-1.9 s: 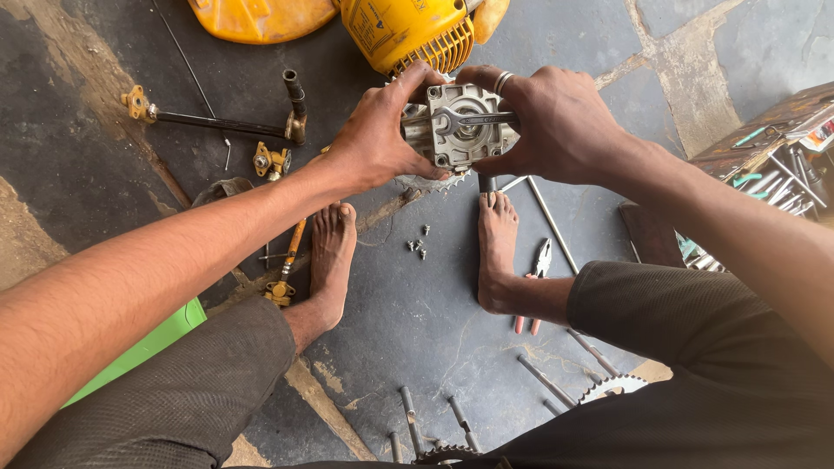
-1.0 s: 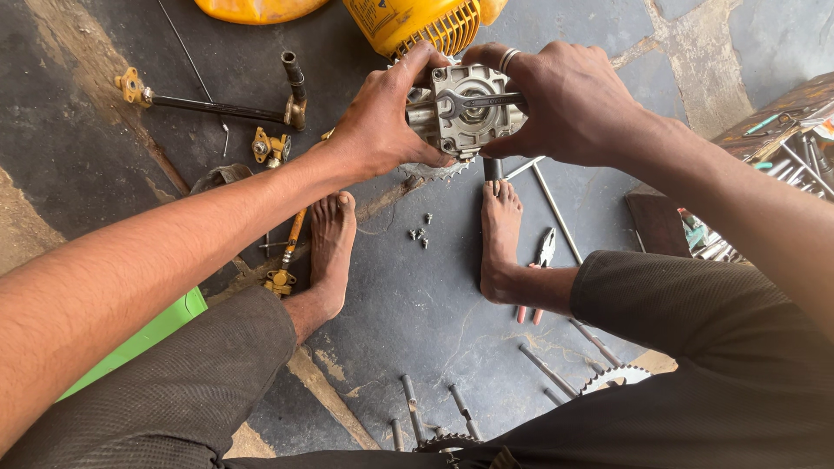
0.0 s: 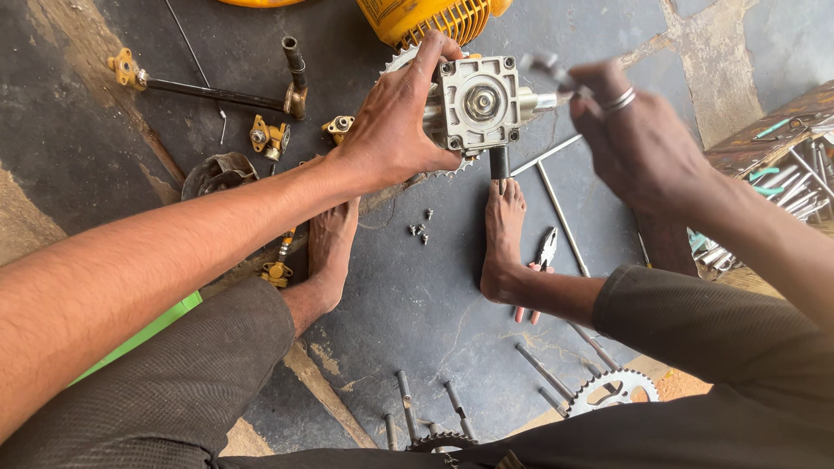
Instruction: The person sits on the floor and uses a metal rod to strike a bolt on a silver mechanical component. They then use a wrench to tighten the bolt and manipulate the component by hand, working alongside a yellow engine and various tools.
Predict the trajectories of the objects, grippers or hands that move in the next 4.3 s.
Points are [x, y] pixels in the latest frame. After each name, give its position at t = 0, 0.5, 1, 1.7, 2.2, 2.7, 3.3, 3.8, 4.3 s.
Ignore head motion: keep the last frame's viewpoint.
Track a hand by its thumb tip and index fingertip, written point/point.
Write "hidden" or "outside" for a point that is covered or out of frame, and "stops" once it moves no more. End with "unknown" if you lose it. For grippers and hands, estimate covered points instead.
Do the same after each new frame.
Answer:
silver gearbox with sprocket: [478, 103] [477, 105] [478, 103] [478, 102] [477, 104] [469, 106] [455, 110] [458, 110] [472, 106]
small open-ended wrench: [573, 83] [565, 96] [565, 105] [490, 124] [548, 64] [533, 103] [524, 136] [502, 163] [530, 166]
left hand: [461, 156]/[455, 59] [462, 159]/[449, 54] [464, 155]/[451, 55] [467, 155]/[452, 51] [464, 158]/[448, 53] [458, 152]/[448, 59] [444, 160]/[426, 66] [447, 159]/[430, 71] [462, 155]/[443, 62]
right hand: [572, 109]/[572, 86] [572, 121]/[571, 108] [570, 129]/[574, 118] [523, 151]/[523, 139] [551, 102]/[553, 87] [554, 142]/[554, 133] [558, 178]/[550, 143] [547, 185]/[524, 151] [561, 197]/[558, 186]

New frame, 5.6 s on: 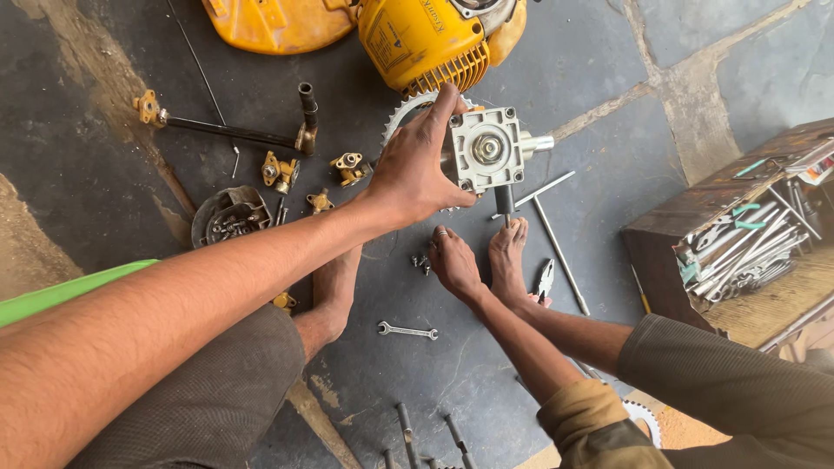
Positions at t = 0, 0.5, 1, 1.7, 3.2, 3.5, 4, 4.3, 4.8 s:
small steel bolt: [434, 242] [444, 300] [530, 178] [518, 178] stops
left hand: [475, 194]/[458, 114] [473, 201]/[460, 113] [475, 204]/[460, 91] [475, 204]/[461, 119] [475, 201]/[459, 112] [477, 203]/[461, 104] [474, 204]/[460, 114] stops
right hand: [431, 246]/[437, 237] [469, 290]/[450, 302] [540, 189]/[527, 169] [533, 185]/[524, 171] [505, 181]/[542, 193] [521, 207]/[508, 168] [526, 201]/[517, 173] [532, 195]/[521, 176] [540, 201]/[508, 175]

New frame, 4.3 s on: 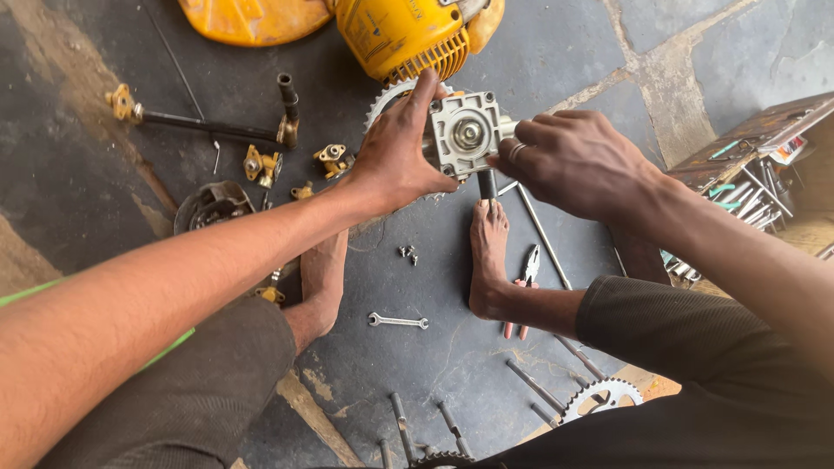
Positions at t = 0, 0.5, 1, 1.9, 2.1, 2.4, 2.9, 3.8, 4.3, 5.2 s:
small steel bolt: [413, 259] [413, 259] [413, 259] [413, 259] [413, 259] [413, 259] [413, 259] [413, 259] [412, 256] [430, 94]
left hand: [459, 184]/[437, 97] [458, 185]/[439, 95] [458, 185]/[440, 93] [458, 184]/[439, 94] [455, 185]/[440, 89] [457, 183]/[441, 90] [456, 184]/[438, 75] [454, 183]/[435, 91] [454, 177]/[434, 75] [460, 187]/[439, 96]
right hand: [512, 174]/[502, 157] [520, 179]/[488, 154] [516, 177]/[493, 157] [520, 171]/[484, 151] [524, 175]/[488, 153] [526, 173]/[488, 153] [520, 172]/[486, 151] [469, 266]/[454, 246] [415, 262]/[421, 259] [452, 96]/[443, 79]

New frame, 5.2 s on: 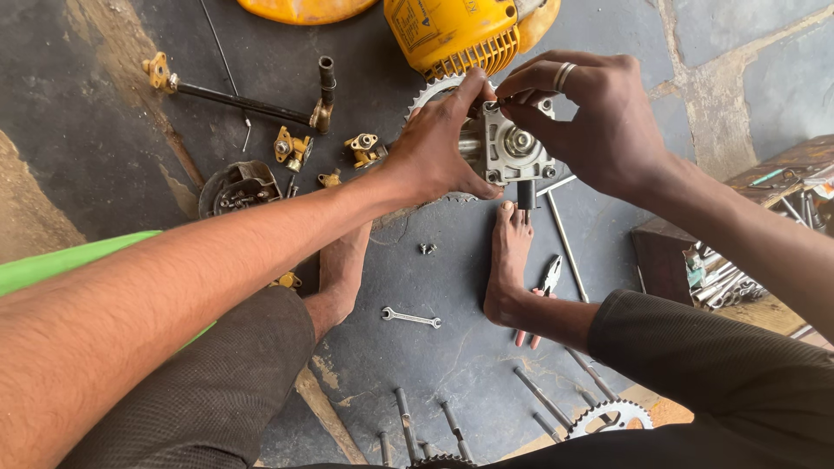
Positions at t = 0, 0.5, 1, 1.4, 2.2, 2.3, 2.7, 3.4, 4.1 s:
silver gearbox with sprocket: [519, 142] [516, 142] [516, 140] [514, 140] [504, 137] [505, 138] [509, 134] [506, 139] [501, 138]
left hand: [499, 200]/[489, 103] [500, 197]/[485, 85] [503, 196]/[477, 60] [500, 196]/[483, 78] [499, 189]/[473, 76] [498, 188]/[475, 62] [502, 189]/[486, 80] [497, 185]/[480, 101] [499, 191]/[475, 71]
right hand: [508, 108]/[502, 89] [478, 114]/[478, 96] [488, 115]/[458, 103] [498, 113]/[470, 101] [504, 109]/[471, 72] [495, 110]/[469, 89] [497, 106]/[460, 87] [502, 121]/[461, 92] [501, 117]/[465, 90]

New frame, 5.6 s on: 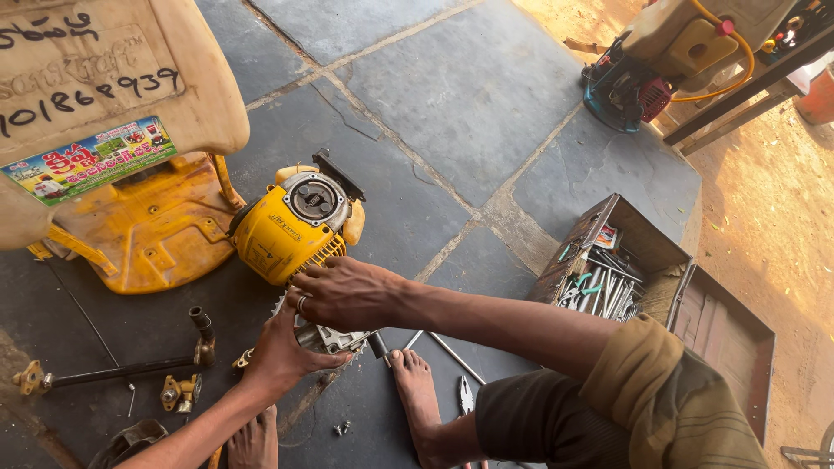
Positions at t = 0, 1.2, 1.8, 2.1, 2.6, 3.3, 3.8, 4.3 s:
silver gearbox with sprocket: [334, 324] [329, 325] [350, 316] stops
small steel bolt: [339, 430] [339, 430] [339, 430] [339, 430] [340, 432] outside [381, 288] [353, 285]
small steel bolt: [347, 425] [347, 425] [347, 425] [347, 425] [346, 428] outside [397, 275] [380, 268]
right hand: [317, 316]/[299, 294] [325, 314]/[310, 298] [357, 396]/[357, 384] [363, 426]/[335, 405] [346, 437]/[340, 426] outside [392, 295]/[382, 282] [367, 283]/[359, 271]

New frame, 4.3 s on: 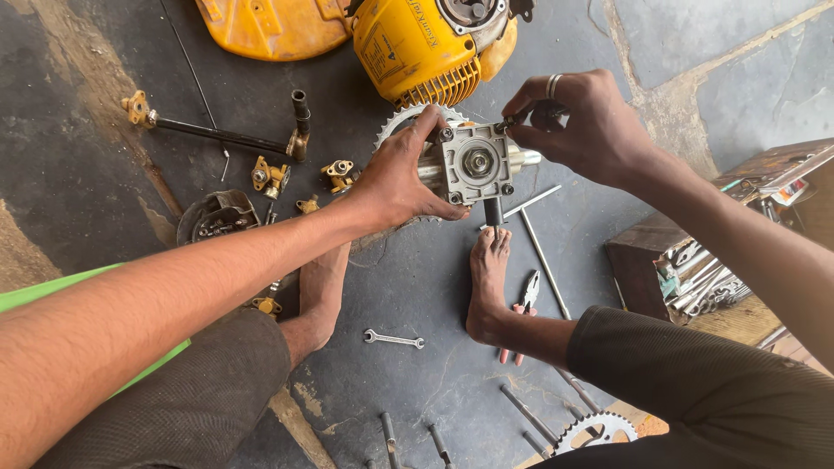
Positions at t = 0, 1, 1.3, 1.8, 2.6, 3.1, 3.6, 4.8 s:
right hand: [514, 132]/[510, 112] [494, 134]/[479, 108] [498, 137]/[490, 131] [494, 133]/[499, 119] [505, 126]/[485, 110] [495, 138]/[487, 120] [498, 137]/[510, 116] [507, 129]/[488, 107]

